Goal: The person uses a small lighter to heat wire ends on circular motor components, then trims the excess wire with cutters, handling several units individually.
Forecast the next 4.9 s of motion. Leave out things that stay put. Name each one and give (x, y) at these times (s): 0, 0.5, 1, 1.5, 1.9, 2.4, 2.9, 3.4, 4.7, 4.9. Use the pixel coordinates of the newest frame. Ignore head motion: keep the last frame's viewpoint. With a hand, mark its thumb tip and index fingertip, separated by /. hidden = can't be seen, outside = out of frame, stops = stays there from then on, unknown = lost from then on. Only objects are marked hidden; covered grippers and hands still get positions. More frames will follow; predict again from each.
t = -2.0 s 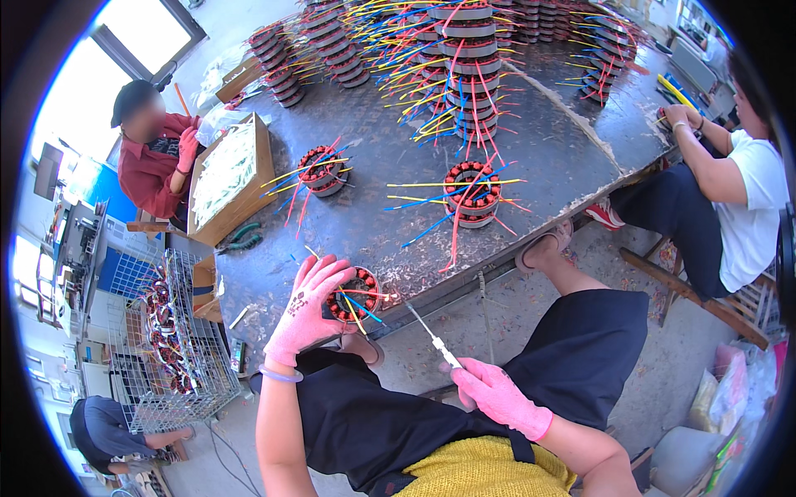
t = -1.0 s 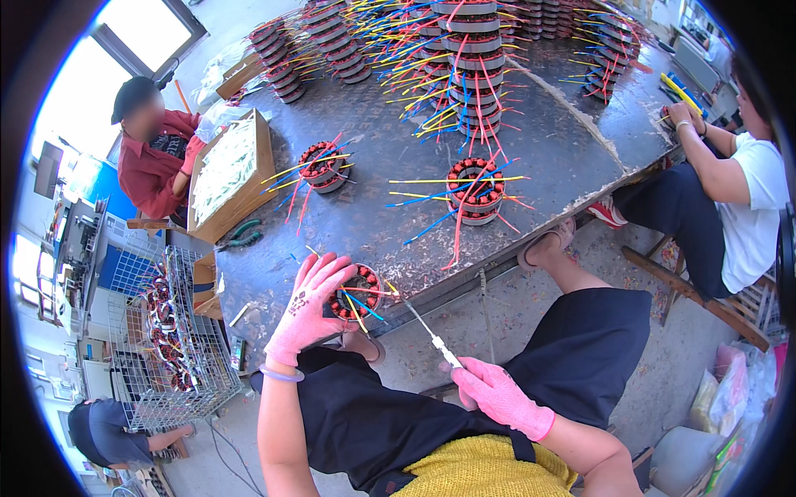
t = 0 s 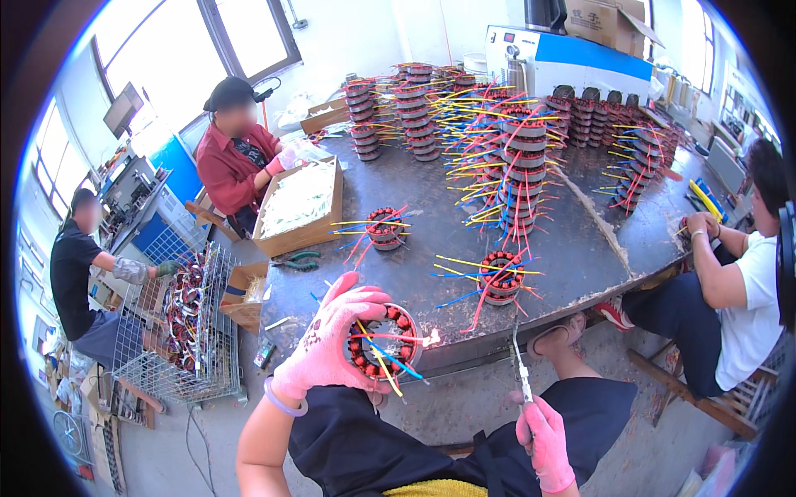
small gas torch: (525, 379) (536, 372) (554, 366) (563, 360) (558, 359) (552, 366) (549, 368) (537, 371) (462, 382) (462, 384)
round motor stator with colored wires: (381, 342) (388, 364) (354, 244) (384, 215) stops
round motor stator with colored wires: (501, 271) (501, 271) (501, 271) (501, 271) (501, 271) (501, 271) (504, 271) (461, 269) (377, 323) (375, 324)
left hand: (388, 388)/(385, 313) (392, 408)/(391, 326) (369, 275)/(351, 231) (394, 234)/(373, 203) (389, 234)/(375, 205) (380, 234)/(369, 199) (507, 303)/(498, 245) (464, 304)/(455, 241) (390, 304)/(388, 294) (386, 341)/(370, 296)
right hand: (529, 404)/(512, 397) (542, 392)/(533, 416) (557, 390)/(541, 392) (566, 382)/(551, 382) (560, 382)/(554, 406) (556, 390)/(544, 404) (552, 397)/(535, 389) (539, 400)/(520, 390) (468, 405)/(452, 401) (467, 409)/(453, 403)

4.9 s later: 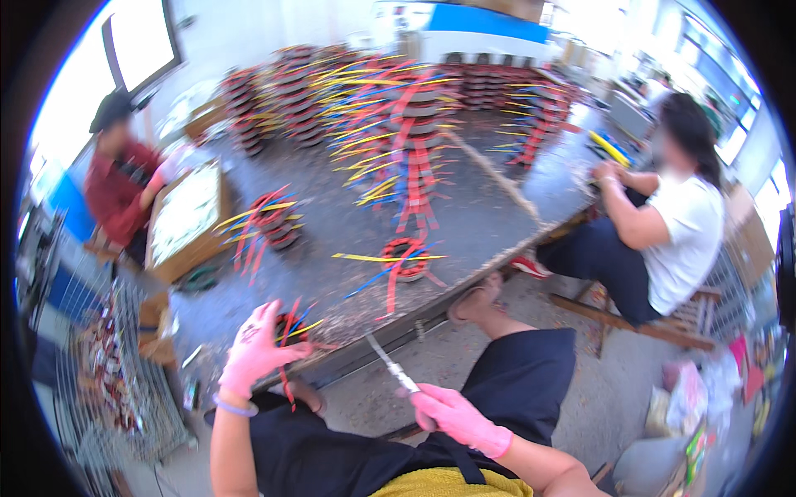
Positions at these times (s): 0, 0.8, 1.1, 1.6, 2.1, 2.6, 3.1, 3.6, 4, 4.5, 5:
small gas torch: (398, 373) (402, 389) (396, 393) (393, 393) (394, 393) (389, 395) stops
right hand: (412, 397)/(395, 395) (416, 409)/(406, 407) (412, 412)/(401, 412) (409, 413)/(397, 414) (408, 414)/(397, 414) (404, 415)/(392, 415) stops

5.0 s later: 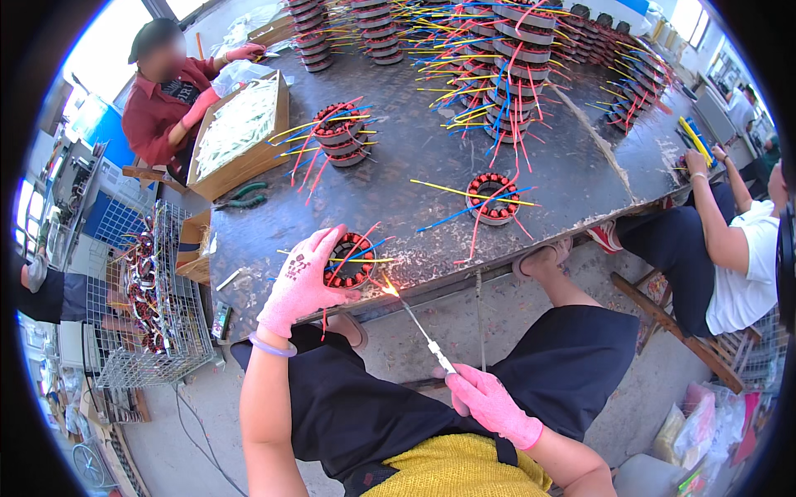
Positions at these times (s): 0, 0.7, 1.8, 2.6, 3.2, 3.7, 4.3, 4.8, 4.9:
left hand: (355, 296)/(342, 226) (355, 297)/(344, 226) (351, 296)/(341, 225) (354, 297)/(342, 226) (353, 294)/(343, 225) (353, 295)/(342, 225) (354, 295)/(342, 226) (355, 303)/(357, 234) (353, 304)/(357, 235)

